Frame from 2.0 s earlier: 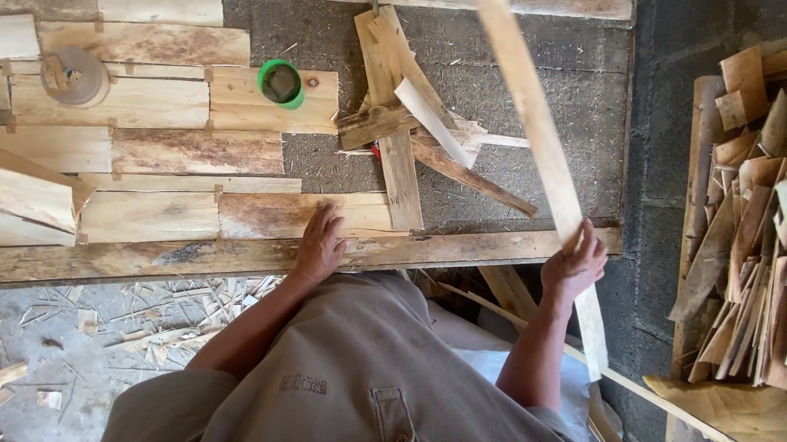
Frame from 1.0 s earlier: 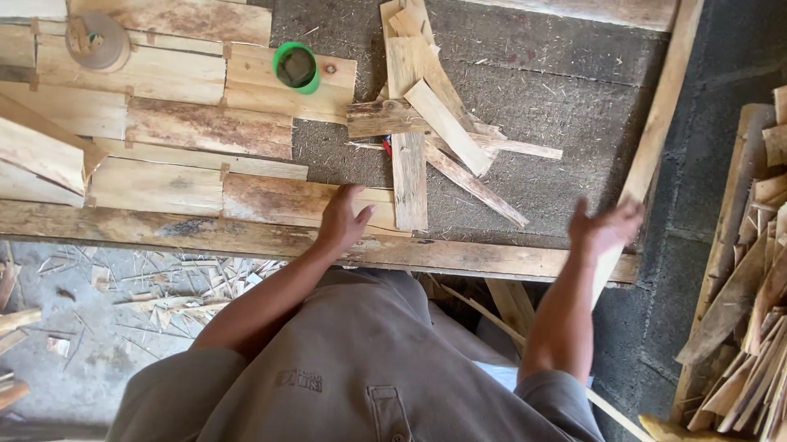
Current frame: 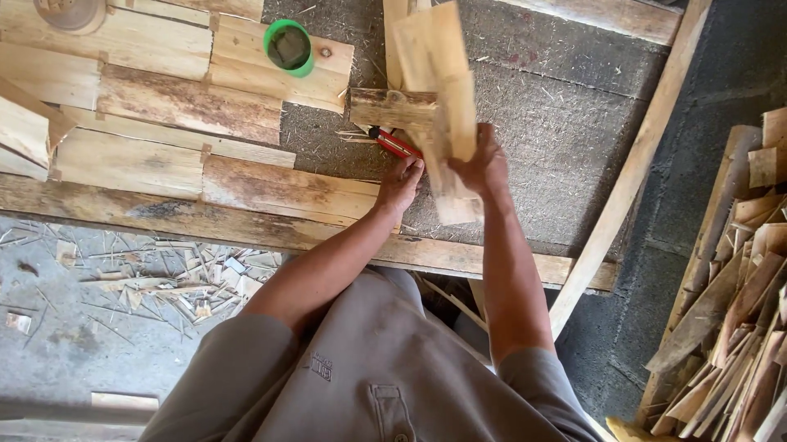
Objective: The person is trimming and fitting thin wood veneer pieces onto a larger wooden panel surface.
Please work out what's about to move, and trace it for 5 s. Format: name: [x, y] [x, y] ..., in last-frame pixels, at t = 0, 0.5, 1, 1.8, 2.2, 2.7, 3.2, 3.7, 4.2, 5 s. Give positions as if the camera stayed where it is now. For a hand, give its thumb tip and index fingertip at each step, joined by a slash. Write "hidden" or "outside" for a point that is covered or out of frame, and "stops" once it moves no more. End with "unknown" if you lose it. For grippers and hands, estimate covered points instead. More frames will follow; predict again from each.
bunch of narrow veneer offcuts: [448, 110] [511, 98] [526, 104] [525, 93] [559, 105] [545, 107] [527, 90] [527, 99] [567, 93] [520, 101]
short dark brown veneer piece: [392, 107] [392, 107] [406, 104] [479, 103] hidden hidden hidden hidden hidden hidden
small pale veneer scraps: hidden [430, 65] [430, 65] [430, 65] [425, 72] [437, 76] [494, 72] [506, 85] hidden hidden
left hand: [421, 161]/[423, 159] [412, 144]/[403, 135] [385, 107]/[396, 92] [450, 137]/[456, 135] [413, 123]/[397, 103] [413, 121]/[410, 113] [465, 123]/[470, 132] [455, 145]/[461, 159] [440, 176]/[436, 184] [329, 166]/[322, 153]
right hand: [449, 160]/[473, 132] [521, 155]/[546, 135] [519, 151]/[542, 131] [490, 137]/[496, 121] [528, 157]/[552, 151] [525, 158]/[548, 153] [502, 135]/[510, 119] [502, 140]/[501, 124] [536, 122]/[543, 113] [510, 143]/[554, 117]

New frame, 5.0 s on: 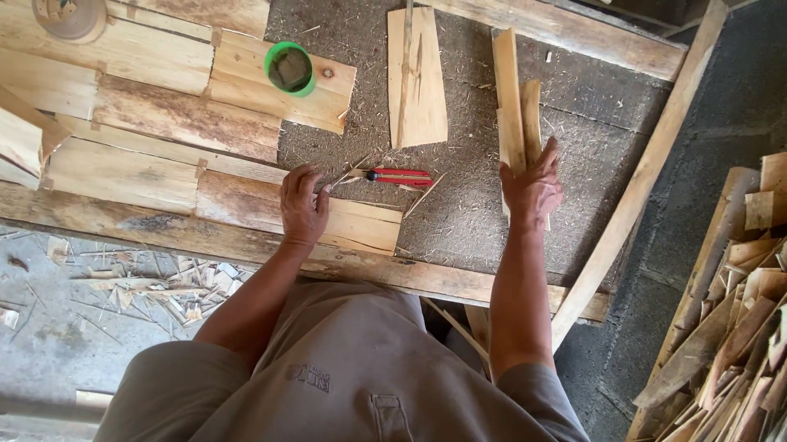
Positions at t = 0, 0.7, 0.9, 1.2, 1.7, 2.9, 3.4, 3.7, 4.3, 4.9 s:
bunch of narrow veneer offcuts: [520, 125] [514, 129] [500, 133] [500, 127] [515, 102] outside outside hidden hidden hidden
thin wooden stick: [405, 71] [405, 71] [405, 71] [405, 71] [405, 71] [405, 71] [405, 71] [410, 69] [432, 93] [432, 93]
thin wood splinters: [349, 171] [349, 171] [349, 171] [349, 171] [349, 171] [349, 171] [349, 171] [349, 171] [340, 165] [317, 156]
left hand: [326, 185]/[319, 172] [322, 188]/[311, 174] [323, 188]/[311, 172] [321, 185]/[309, 170] [318, 183]/[306, 168] [322, 185]/[310, 168] [323, 186]/[310, 171] [330, 195]/[308, 174] [319, 182]/[314, 173] [299, 179]/[298, 175]
right hand: [509, 167]/[553, 144] [521, 162]/[533, 153] [504, 162]/[517, 151] [498, 161]/[515, 147] [515, 148]/[529, 136] outside [417, 51]/[444, 45] [414, 83]/[427, 81] [451, 131]/[450, 132] [418, 178]/[431, 187]

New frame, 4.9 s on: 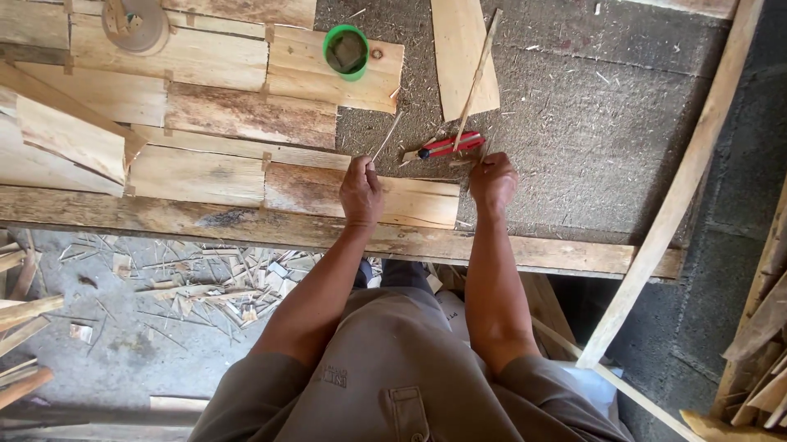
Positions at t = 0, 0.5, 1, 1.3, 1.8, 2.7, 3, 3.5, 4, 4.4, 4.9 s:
red utility knife: [449, 146] [449, 146] [449, 146] [449, 146] [449, 146] [429, 152] [500, 156] [530, 160] stops
thin wooden stick: [477, 79] [477, 79] [477, 79] [475, 75] [375, 138] [268, 183] [272, 182] [271, 183] [264, 179] [271, 176] [271, 176]
thin wood splinters: [385, 140] [378, 169] [325, 208] [247, 262] hidden hidden hidden hidden hidden hidden hidden
left hand: [370, 162]/[369, 159] [380, 184]/[384, 187] [315, 207]/[325, 205] [238, 254]/[246, 254] [177, 271]/[187, 284] [289, 208]/[289, 210] [292, 204]/[291, 208] [304, 207]/[293, 205] [327, 200]/[319, 198] [370, 217]/[350, 179] [369, 219]/[352, 180]
right hand: [473, 158]/[487, 165] [466, 173]/[460, 178] [377, 189]/[376, 189] [444, 140]/[439, 135] [378, 190]/[373, 189] [437, 158]/[434, 150] [487, 180]/[495, 163] [357, 173]/[345, 169] [443, 144]/[436, 146] [407, 127]/[371, 95] [448, 162]/[432, 136]

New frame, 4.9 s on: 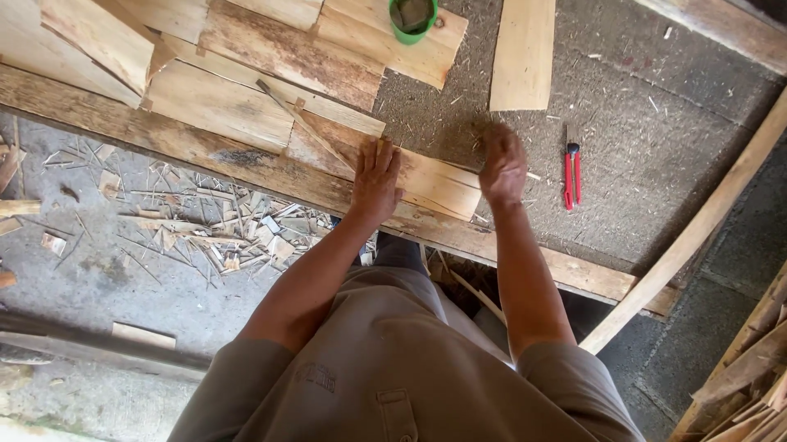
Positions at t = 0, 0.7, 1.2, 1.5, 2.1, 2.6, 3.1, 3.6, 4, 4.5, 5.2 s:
wide tapered pale veneer sheet: [523, 45] [523, 45] [523, 45] [523, 45] [523, 45] [523, 45] [523, 45] [523, 45] [523, 45] [533, 49] [593, 61]
left hand: [403, 191]/[395, 148] [403, 193]/[396, 153] [402, 195]/[390, 149] [412, 192]/[396, 143] [450, 194]/[445, 145] [429, 191]/[416, 143] [433, 196]/[446, 156] [423, 192]/[454, 166] [426, 188]/[451, 161] [439, 198]/[432, 135] [458, 218]/[475, 166]
right hand: [496, 152]/[486, 122] [417, 143]/[404, 135] [439, 147]/[431, 131] [508, 153]/[533, 137] [467, 120]/[457, 89] [526, 155]/[521, 130] [488, 162]/[487, 166] [474, 133]/[471, 115] [531, 145]/[521, 145] [495, 112]/[508, 71] [512, 173]/[495, 162]

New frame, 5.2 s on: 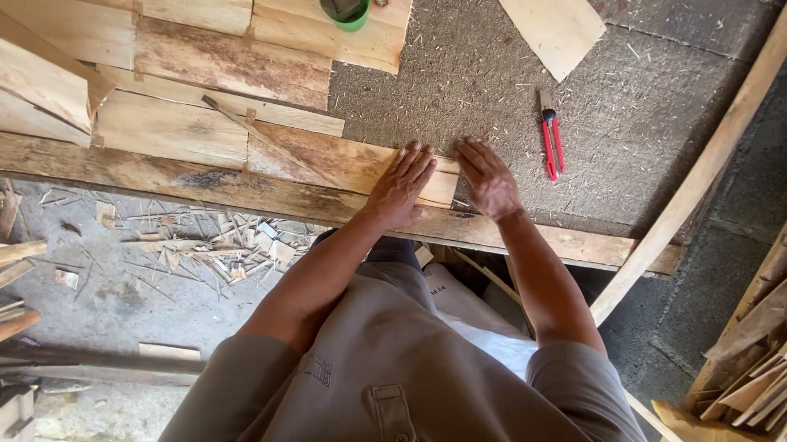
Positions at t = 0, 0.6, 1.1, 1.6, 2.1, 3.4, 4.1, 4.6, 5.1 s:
wide tapered pale veneer sheet: [551, 22] [551, 22] [551, 22] [551, 22] [551, 22] [551, 22] [551, 22] [551, 22] [537, 4]
thin wooden stick: [264, 139] [264, 139] [264, 139] [264, 139] [264, 139] [272, 137] [196, 232] hidden hidden
left hand: [425, 212]/[434, 157] [425, 214]/[434, 159] [425, 212]/[435, 158] [425, 212]/[436, 159] [404, 214]/[411, 165] [172, 228]/[139, 218] [187, 225]/[198, 227] [194, 229]/[179, 233] [266, 218]/[237, 212]
right hand: [473, 159]/[453, 150] [474, 142]/[479, 120] [479, 133]/[488, 127] [514, 141]/[524, 148] [523, 158]/[530, 174] [296, 158]/[297, 153] [252, 239]/[265, 225] [530, 95]/[550, 85] [549, 69]/[592, 61]

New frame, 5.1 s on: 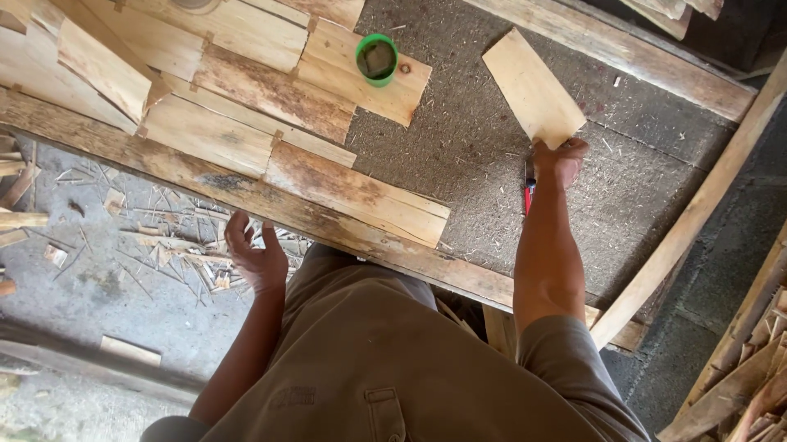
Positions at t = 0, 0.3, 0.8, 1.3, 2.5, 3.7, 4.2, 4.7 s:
wide tapered pale veneer sheet: [532, 88] [568, 76] [490, 159] [479, 133] [476, 124] stops
red utility knife: [530, 187] [530, 187] [530, 187] [537, 204] [497, 106] [496, 111] [489, 130] [483, 148]
left hand: [265, 222]/[241, 212] [320, 207]/[305, 193] [450, 186]/[448, 171] [453, 156]/[451, 147] [448, 179]/[466, 169] [447, 176]/[467, 163] [434, 171]/[470, 162] [438, 171]/[469, 162]
right hand: [536, 141]/[572, 141] [580, 126]/[582, 133] [541, 114]/[547, 106] [539, 219]/[559, 216] [494, 148]/[506, 102] [495, 150]/[507, 106] [492, 167]/[501, 128] [489, 184]/[493, 148]

